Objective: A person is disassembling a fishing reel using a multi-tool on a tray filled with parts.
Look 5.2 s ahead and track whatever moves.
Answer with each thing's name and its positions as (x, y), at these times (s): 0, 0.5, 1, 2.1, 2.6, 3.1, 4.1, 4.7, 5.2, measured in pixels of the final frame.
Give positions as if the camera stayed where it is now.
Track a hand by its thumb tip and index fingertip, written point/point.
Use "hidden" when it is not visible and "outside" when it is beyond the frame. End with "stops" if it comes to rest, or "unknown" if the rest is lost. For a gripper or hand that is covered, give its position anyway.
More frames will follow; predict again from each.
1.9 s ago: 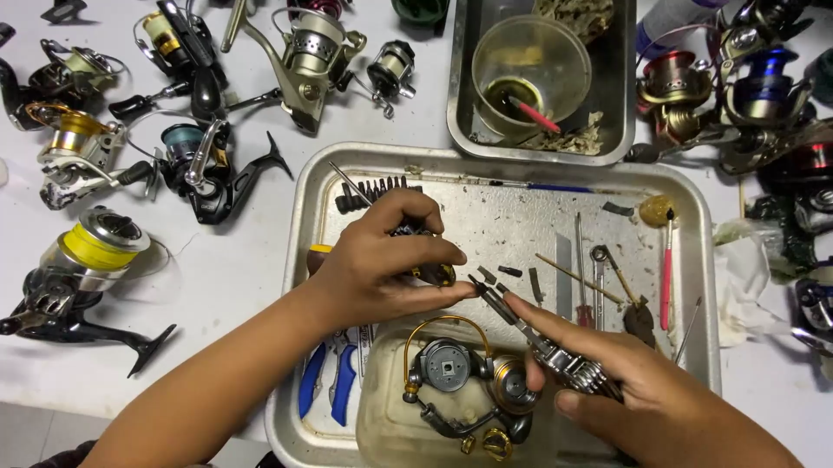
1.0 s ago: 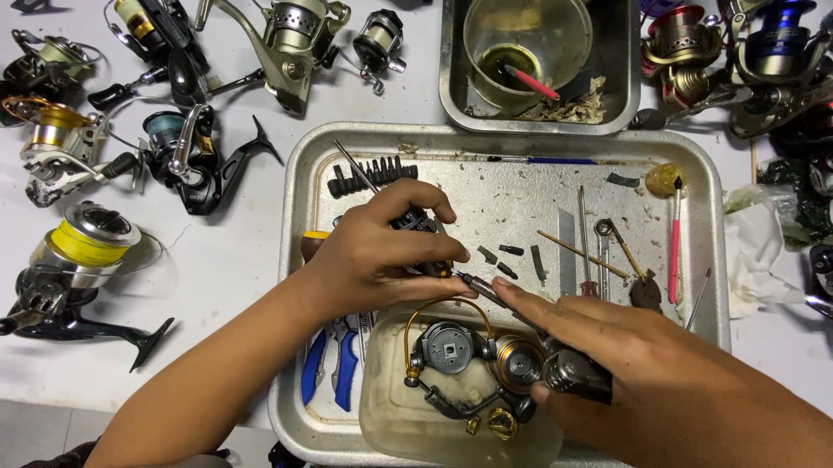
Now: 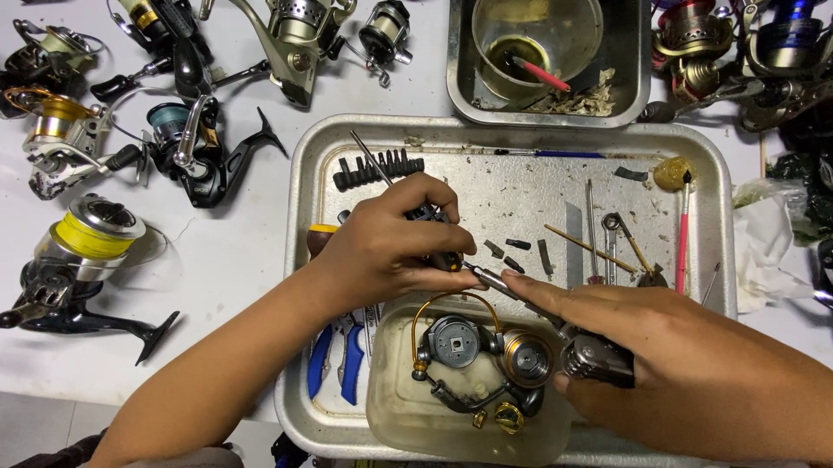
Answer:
silver multi-tool with bit driver: (586, 348) (584, 339) (587, 336) (581, 343) (580, 342) (585, 339) (566, 342) (562, 343) (575, 329)
right hand: (560, 383)/(497, 273) (545, 373)/(498, 274) (556, 374)/(498, 271) (544, 375)/(499, 269) (545, 373)/(501, 269) (551, 378)/(496, 277) (547, 373)/(490, 274) (544, 374)/(488, 270) (547, 362)/(487, 275)

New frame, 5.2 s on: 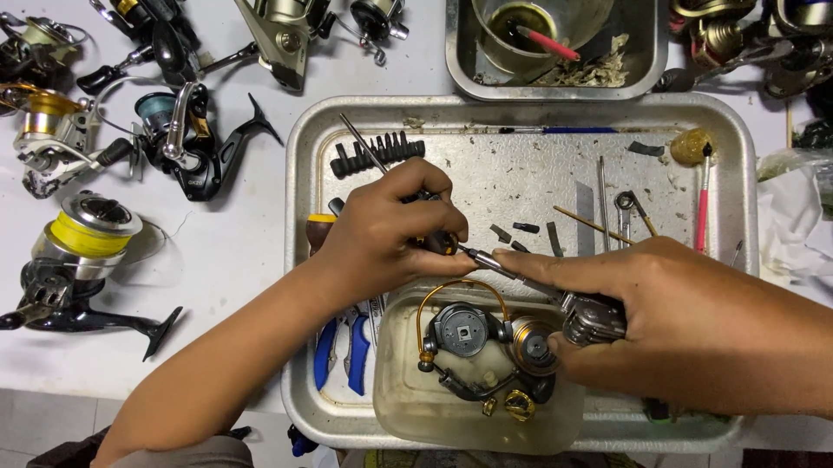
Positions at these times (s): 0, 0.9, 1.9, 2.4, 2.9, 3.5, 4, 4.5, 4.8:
black and gold reel body with shaft: (427, 222) (423, 220) (401, 223) (374, 203) (372, 185) (376, 184) (380, 190) (403, 200) (405, 200)
silver multi-tool with bit driver: (587, 315) (575, 325) (610, 359) (785, 305) (697, 308) (676, 298) (668, 294) stops
red-handled screwdriver: (605, 233) (605, 233) (605, 233) (605, 233) (605, 233) (600, 249) (650, 228) (577, 251) (563, 259)
small black screwdriver bit: (466, 250) (461, 245) (486, 233) (728, 146) (667, 191) (659, 202) (651, 197) stops
left hand: (477, 262)/(457, 234) (474, 256)/(454, 231) (467, 286)/(445, 233) (446, 233)/(420, 188) (440, 198)/(410, 159) (443, 205)/(417, 164) (444, 217)/(423, 176) (456, 243)/(444, 195) (458, 245)/(446, 198)
right hand: (557, 350)/(493, 260) (554, 362)/(494, 250) (554, 370)/(522, 242) (688, 302)/(749, 193) (636, 309)/(694, 233) (601, 280)/(638, 271) (665, 269)/(666, 280) (595, 293)/(575, 244) (590, 302)/(559, 251)

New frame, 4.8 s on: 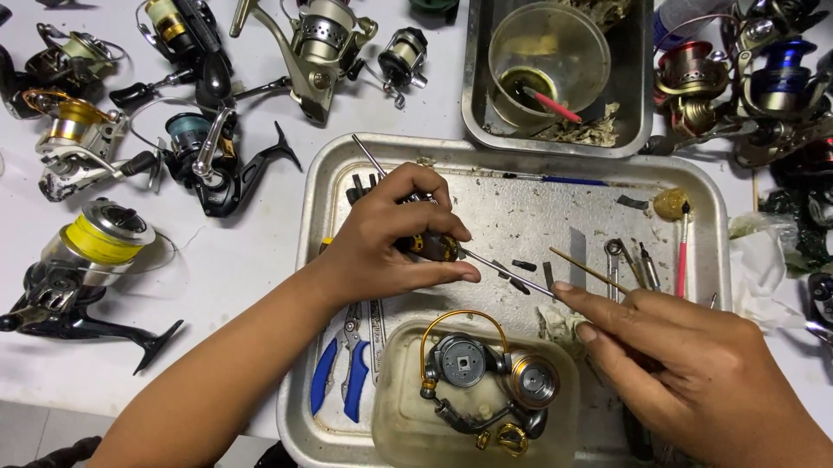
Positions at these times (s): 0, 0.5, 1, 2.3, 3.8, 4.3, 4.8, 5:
red-handled screwdriver: (562, 299) (563, 305) (567, 312) (547, 314) stops
left hand: (471, 280)/(464, 235) (473, 282)/(465, 237) (473, 282)/(468, 243) (477, 269)/(456, 251) stops
right hand: (590, 341)/(564, 291) (585, 338)/(560, 295) (592, 344)/(558, 301) (569, 350)/(533, 302) (581, 344)/(536, 304) (581, 344)/(541, 298) (583, 347)/(536, 304) (580, 348)/(534, 303)

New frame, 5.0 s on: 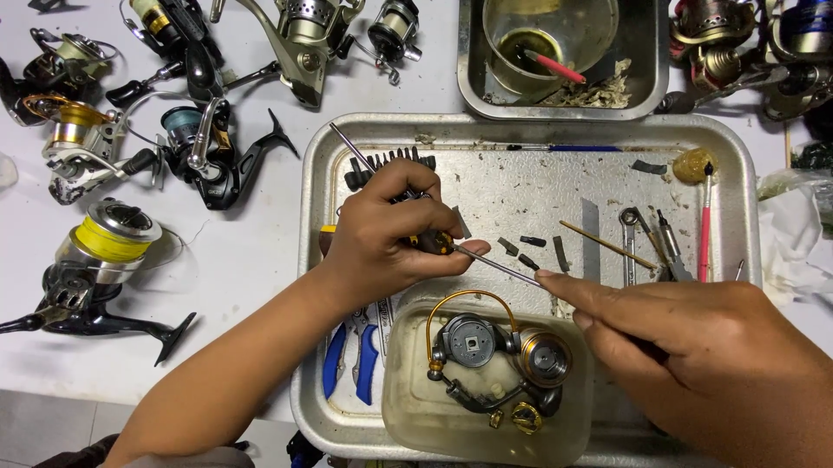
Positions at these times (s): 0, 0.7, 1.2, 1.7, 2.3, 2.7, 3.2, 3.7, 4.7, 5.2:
black and gold reel body with shaft: (423, 227) (422, 226) (424, 228) (424, 235) (425, 238) (425, 243) (422, 238) (319, 188) (322, 193) (308, 188)
red-handled screwdriver: (558, 292) (557, 294) (557, 294) (554, 299) (556, 303) (556, 301) (550, 302) (648, 251) (583, 280) (583, 280)
left hand: (482, 250)/(454, 231) (481, 246)/(455, 230) (482, 246)/(455, 231) (481, 253)/(454, 241) (483, 257)/(454, 244) (484, 260)/(455, 250) (480, 252)/(450, 244) (373, 187)/(361, 171) (369, 178)/(359, 175) (361, 172)/(350, 169)
right hand: (590, 324)/(540, 279) (589, 328)/(544, 284) (587, 324)/(539, 280) (579, 337)/(538, 289) (586, 339)/(536, 288) (594, 327)/(544, 288) (585, 342)/(541, 291) (696, 299)/(649, 241) (663, 218)/(657, 224) (664, 213)/(663, 225)

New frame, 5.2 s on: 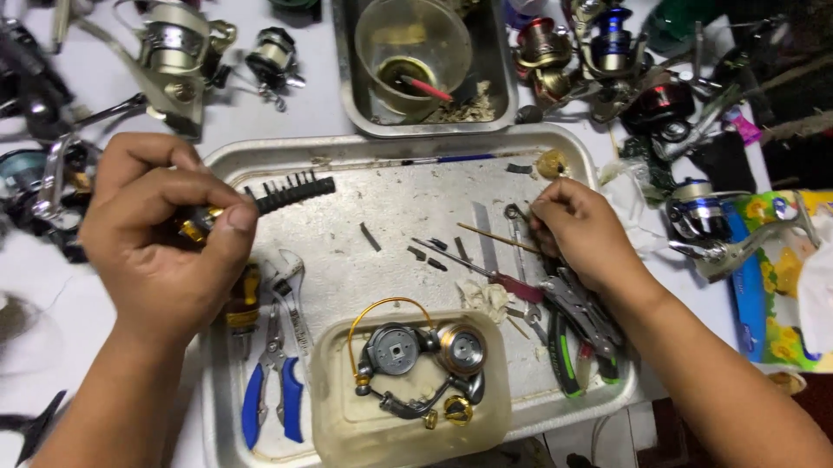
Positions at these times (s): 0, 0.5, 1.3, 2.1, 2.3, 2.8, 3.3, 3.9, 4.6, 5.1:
black and gold reel body with shaft: (189, 222) (167, 216) (206, 215) (225, 224) (233, 225) (235, 232) (230, 230) (243, 227) (289, 234) (310, 251)
silver multi-tool with bit driver: (578, 304) (578, 304) (578, 304) (578, 304) (578, 304) (578, 304) (578, 304) (580, 289) (598, 298) (511, 337)
small black screwdriver bit: (437, 243) (437, 243) (437, 243) (465, 225) (523, 202) (533, 209) (538, 212) (542, 210) (553, 192) (389, 263)
left hand: (248, 199)/(237, 198) (227, 192)/(220, 191) (264, 196)/(255, 195) (277, 206)/(269, 203) (285, 210)/(273, 203) (290, 214)/(274, 206) (286, 212)/(268, 206) (296, 219)/(280, 202) (349, 256)/(319, 215) (362, 272)/(345, 243)
right hand: (535, 206)/(536, 216) (534, 200)/(531, 213) (428, 205)/(419, 197) (487, 217)/(472, 218) (525, 191)/(519, 191) (536, 205)/(531, 205) (543, 211)/(533, 203) (534, 289)/(565, 237) (597, 325)/(582, 250) (483, 368)/(451, 281)

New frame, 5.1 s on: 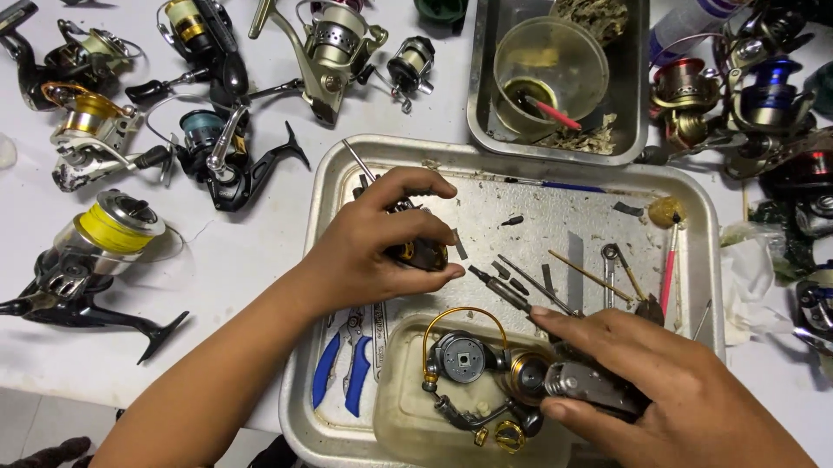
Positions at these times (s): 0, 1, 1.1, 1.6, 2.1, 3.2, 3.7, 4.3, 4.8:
black and gold reel body with shaft: (415, 243) (415, 248) (416, 251) (430, 258) (429, 259) (428, 255) (422, 252) (424, 259) (425, 261)
silver multi-tool with bit driver: (588, 378) (573, 375) (579, 377) (579, 385) (559, 389) (546, 371) (559, 388) (577, 389) (576, 390)
small black screwdriver bit: (476, 272) (454, 277) (455, 278) (460, 286) (459, 287) (459, 282) (457, 280) (456, 287) (457, 288)
left hand: (456, 274)/(449, 243) (460, 300)/(444, 258) (461, 304)/(446, 258) (471, 307)/(456, 268) (471, 306)/(453, 269) (469, 298)/(454, 261) (466, 306)/(451, 259) (467, 316)/(451, 269) (470, 316)/(451, 273)
right hand: (552, 401)/(535, 304) (537, 404)/(507, 307) (539, 406)/(510, 309) (546, 420)/(517, 315) (534, 422)/(514, 323) (528, 415)/(515, 325) (532, 431)/(512, 316) (539, 424)/(511, 320) (538, 424)/(515, 319)

